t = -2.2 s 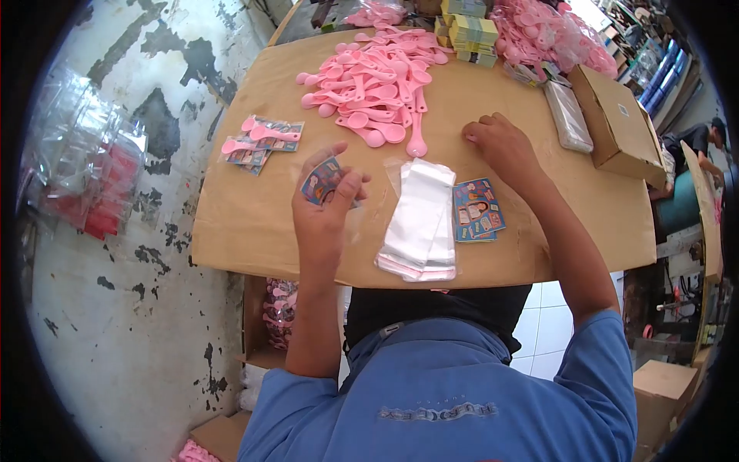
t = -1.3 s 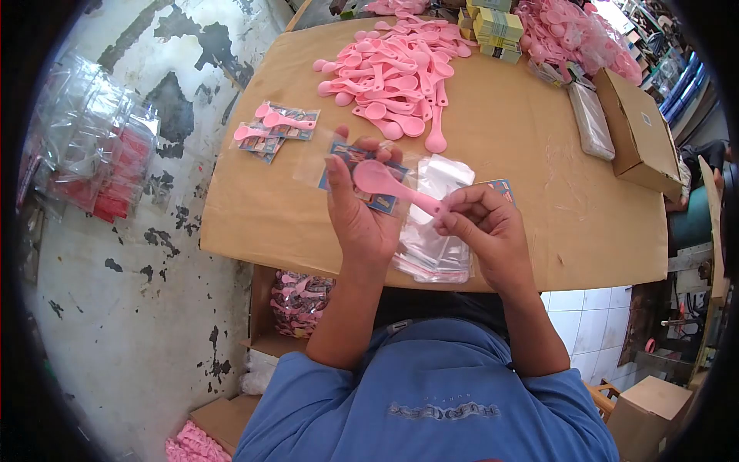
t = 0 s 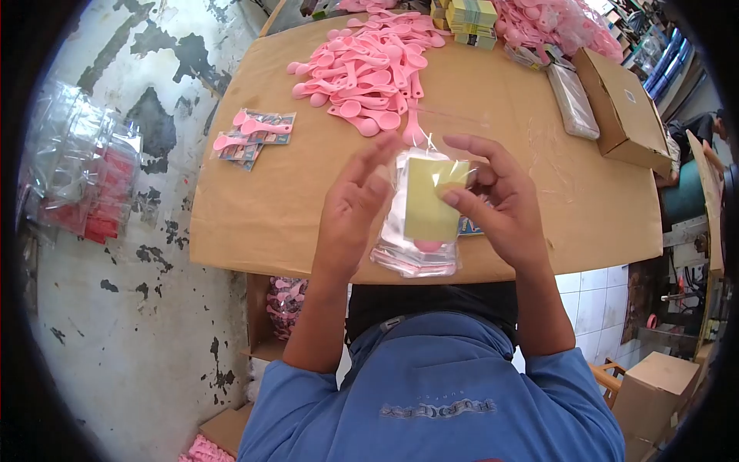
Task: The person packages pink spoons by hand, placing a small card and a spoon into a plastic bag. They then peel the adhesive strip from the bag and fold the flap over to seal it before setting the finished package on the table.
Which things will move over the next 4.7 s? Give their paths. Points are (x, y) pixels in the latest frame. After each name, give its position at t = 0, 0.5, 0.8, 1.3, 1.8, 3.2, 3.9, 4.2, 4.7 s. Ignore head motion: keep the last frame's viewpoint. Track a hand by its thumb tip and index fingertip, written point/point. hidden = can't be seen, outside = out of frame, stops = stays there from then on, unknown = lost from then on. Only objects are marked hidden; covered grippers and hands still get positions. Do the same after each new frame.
clear plastic bag with blue card: (436, 194) (421, 206) (425, 207) (414, 211) (432, 210) (272, 131) stops
pink plastic spoon: (428, 240) hidden hidden hidden hidden (268, 129) stops
clear plastic bag: hidden hidden hidden hidden hidden (404, 208) (405, 205) (391, 201) (354, 197)
blue picture card: (469, 226) (469, 226) (469, 226) (469, 226) (469, 226) (469, 226) (467, 194) (491, 180) (410, 221)
left hand: (387, 172)/(389, 133) (427, 202)/(414, 153) (432, 213)/(422, 156) (412, 193)/(415, 173) (409, 192)/(415, 173) (286, 173)/(290, 140) (394, 203)/(380, 203) (382, 193)/(374, 195) (334, 174)/(333, 171)
right hand: (450, 196)/(449, 151) (460, 163)/(464, 136) (453, 159)/(449, 141) (529, 157)/(525, 146) (458, 183)/(450, 174) (524, 131)/(528, 120) (479, 196)/(498, 196) (500, 177)/(504, 182) (418, 220)/(424, 215)

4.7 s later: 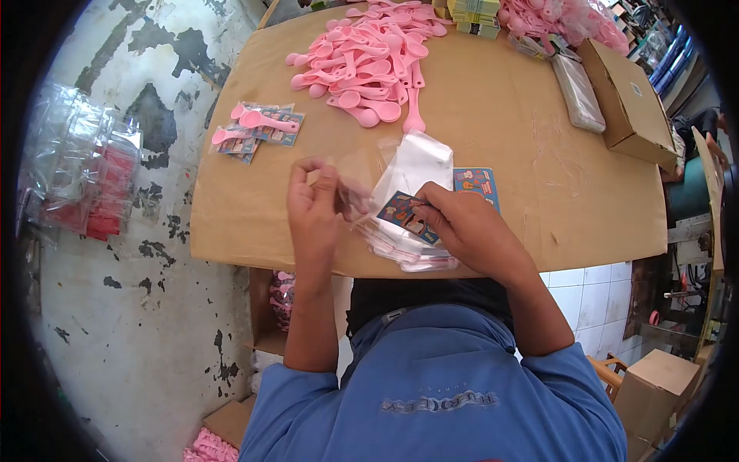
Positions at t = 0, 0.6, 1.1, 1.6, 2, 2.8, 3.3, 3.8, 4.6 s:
clear plastic bag: (352, 191) (333, 176) (388, 186) (395, 187) (391, 207) (305, 214) (305, 218) (313, 209) (286, 184)
blue picture card: (409, 216) (377, 198) (394, 200) (363, 202) (311, 219) (272, 222) (273, 221) (289, 210) (266, 184)
pink plastic spoon: hidden hidden hidden hidden hidden hidden (337, 129) (337, 129) (377, 199)
left hand: (332, 167)/(330, 163) (353, 172)/(354, 151) (385, 177)/(388, 155) (390, 175)/(377, 136) (364, 179)/(342, 129) (275, 186)/(285, 160) (273, 191)/(283, 167) (281, 182)/(293, 161) (237, 179)/(253, 144)
right hand: (419, 213)/(425, 208) (437, 195)/(433, 195) (445, 197)/(444, 184) (422, 196)/(422, 193) (404, 213)/(414, 210) (356, 117)/(353, 78) (418, 99)/(397, 79) (423, 90)/(404, 76) (423, 212)/(420, 200)

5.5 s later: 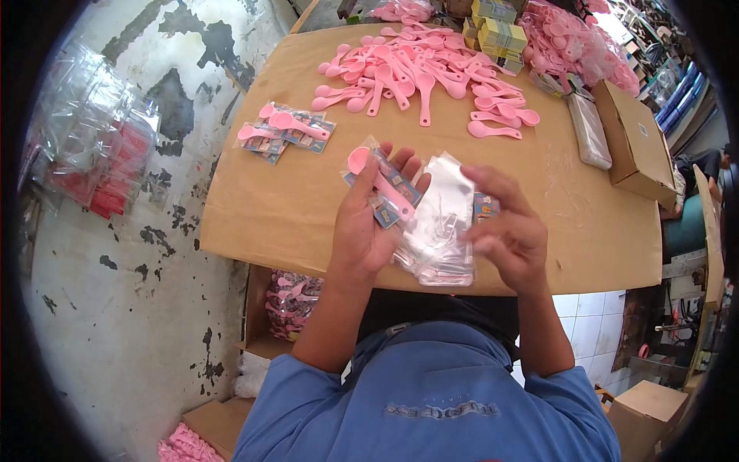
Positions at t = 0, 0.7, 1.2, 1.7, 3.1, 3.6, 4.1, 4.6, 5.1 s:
clear plastic bag: (387, 194) (440, 216) (442, 228) (440, 234) (445, 225) (382, 166) (299, 144) stops
blue picture card: (383, 189) (438, 231) (442, 236) (440, 240) (445, 228) (384, 167) (299, 147) stops
pink plastic spoon: (380, 182) (448, 192) (451, 211) (447, 213) (437, 201) (364, 151) (296, 141) stops
clear plastic bag: hidden hidden hidden hidden hidden (420, 209) (427, 212) (432, 209) (354, 171)
blue picture card: (486, 207) (486, 207) (486, 207) (486, 207) (486, 207) (486, 207) (495, 219) (509, 186) (445, 203)
left hand: (363, 158)/(386, 146) (453, 193)/(457, 161) (450, 216)/(440, 164) (452, 213)/(451, 184) (431, 211)/(427, 190) (380, 179)/(372, 148) (414, 206)/(402, 194) (412, 204)/(412, 202) (350, 172)/(353, 161)
right hand: (471, 248)/(464, 234) (456, 213)/(462, 171) (466, 174)/(468, 155) (536, 145)/(542, 131) (467, 202)/(465, 178) (470, 205)/(474, 181) (495, 224)/(520, 224) (504, 192)/(501, 197) (451, 221)/(456, 215)

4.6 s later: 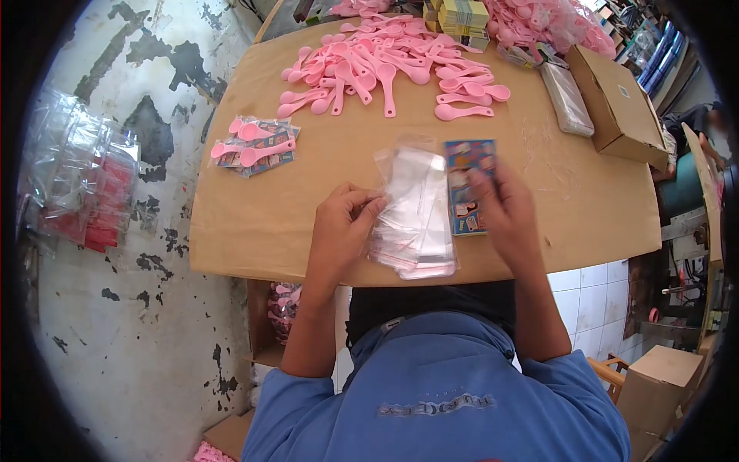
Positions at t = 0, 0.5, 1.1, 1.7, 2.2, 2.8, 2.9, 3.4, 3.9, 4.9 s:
clear plastic bag: (398, 202) (309, 176) (320, 175) (383, 178) (376, 204) (352, 198) (320, 197) (317, 200) (301, 181) (382, 183)
blue picture card: (471, 169) (406, 195) (415, 192) (384, 181) (371, 201) (343, 194) (317, 196) (309, 197) (291, 179) (381, 183)
pink plastic spoon: (462, 112) (462, 112) (462, 112) (462, 112) (462, 112) (462, 112) (462, 112) (459, 118) (437, 186) (365, 176)
left hand: (381, 199)/(381, 197) (312, 176)/(315, 164) (358, 176)/(358, 166) (389, 186)/(388, 171) (340, 176)/(328, 136) (337, 172)/(341, 137) (306, 174)/(313, 145) (285, 181)/(289, 155) (260, 168)/(269, 141) (342, 156)/(362, 136)
right hand: (472, 175)/(471, 180) (420, 212)/(426, 204) (425, 199)/(422, 195) (422, 193)/(429, 186) (400, 204)/(409, 207) (386, 210)/(413, 203) (420, 201)/(432, 188) (479, 125)/(478, 119) (464, 201)/(452, 194) (436, 238)/(432, 227)

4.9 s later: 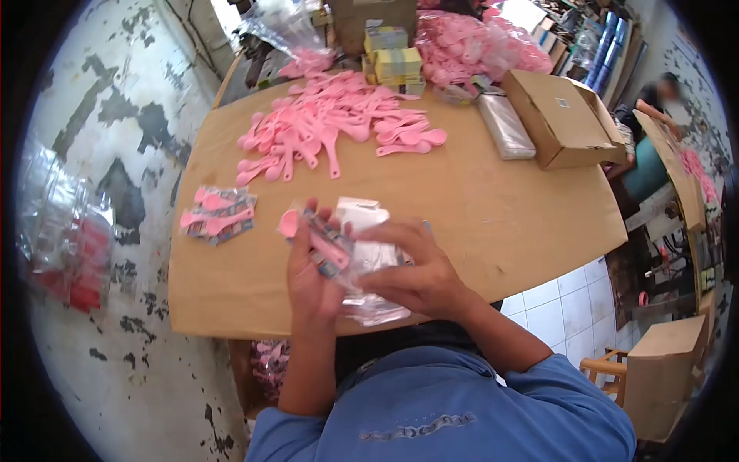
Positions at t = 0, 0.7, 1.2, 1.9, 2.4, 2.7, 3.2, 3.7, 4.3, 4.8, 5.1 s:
clear plastic bag: (323, 246) (374, 249) (366, 273) (377, 282) (372, 266) (381, 266) (381, 271) (377, 275) (263, 227) (262, 221) (262, 221)
blue picture card: (323, 246) (374, 253) (367, 282) (379, 289) (372, 270) (381, 268) (380, 272) (377, 275) (260, 230) (264, 221) (264, 221)
pink plastic spoon: (314, 239) (377, 224) hidden hidden hidden (367, 244) (369, 245) (367, 243) (262, 221) stops
blue picture card: (399, 259) (399, 259) (399, 259) (399, 259) (399, 259) (399, 259) (399, 259) (399, 259) (399, 259) (409, 248) (430, 223)
left hand: (290, 224)/(307, 203) (316, 237)/(339, 212) (352, 256)/(342, 223) (366, 267)/(356, 230) (351, 250)/(348, 227) (346, 256)/(348, 244) (341, 264)/(345, 255) (345, 256)/(334, 230) (259, 243)/(250, 221) (340, 258)/(330, 258) (336, 256)/(333, 257)
right hand: (377, 287)/(371, 279) (383, 260)/(375, 224) (381, 237)/(384, 206) (427, 182)/(431, 175) (376, 247)/(372, 240) (382, 242)/(374, 235) (393, 245)/(384, 252) (386, 258)/(386, 240) (413, 234)/(419, 218) (415, 250)/(442, 245) (437, 218)/(444, 215)

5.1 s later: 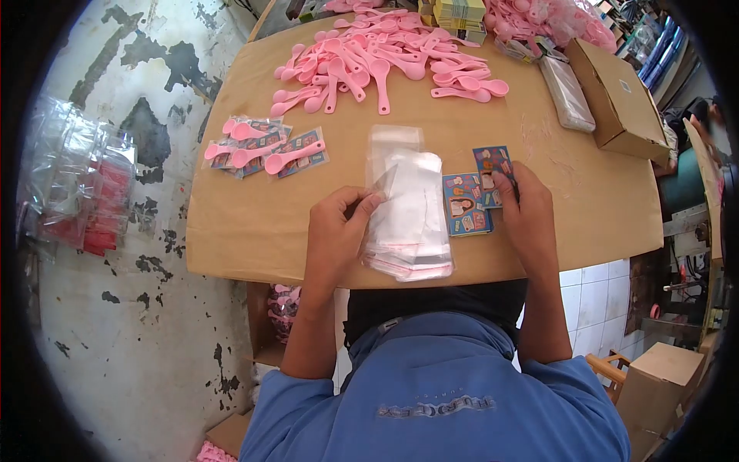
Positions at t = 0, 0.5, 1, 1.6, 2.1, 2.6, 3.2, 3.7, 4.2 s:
clear plastic bag: (390, 194) (321, 187) (336, 173) (393, 184) (394, 196) (383, 204) (302, 208) (294, 223) (281, 205)
blue picture card: (494, 176) (402, 221) (396, 198) (397, 191) (384, 202) (357, 203) (295, 208) (286, 223) (272, 203)
pink plastic spoon: (381, 83) (381, 83) (381, 83) (381, 83) (381, 83) (381, 83) (381, 83) (382, 78) (375, 226)
left hand: (379, 199)/(375, 200) (311, 177)/(321, 179) (350, 179)/(347, 163) (393, 184)/(391, 166) (388, 181)/(367, 139) (382, 178)/(369, 131) (280, 177)/(292, 158) (273, 195)/(284, 175) (255, 184)/(268, 161)
right hand: (498, 173)/(504, 172) (413, 221)/(423, 218) (429, 203)/(424, 200) (438, 199)/(441, 184) (420, 205)/(419, 198) (409, 213)/(427, 211) (449, 139)/(451, 136) (384, 98)/(398, 87) (410, 239)/(405, 235)

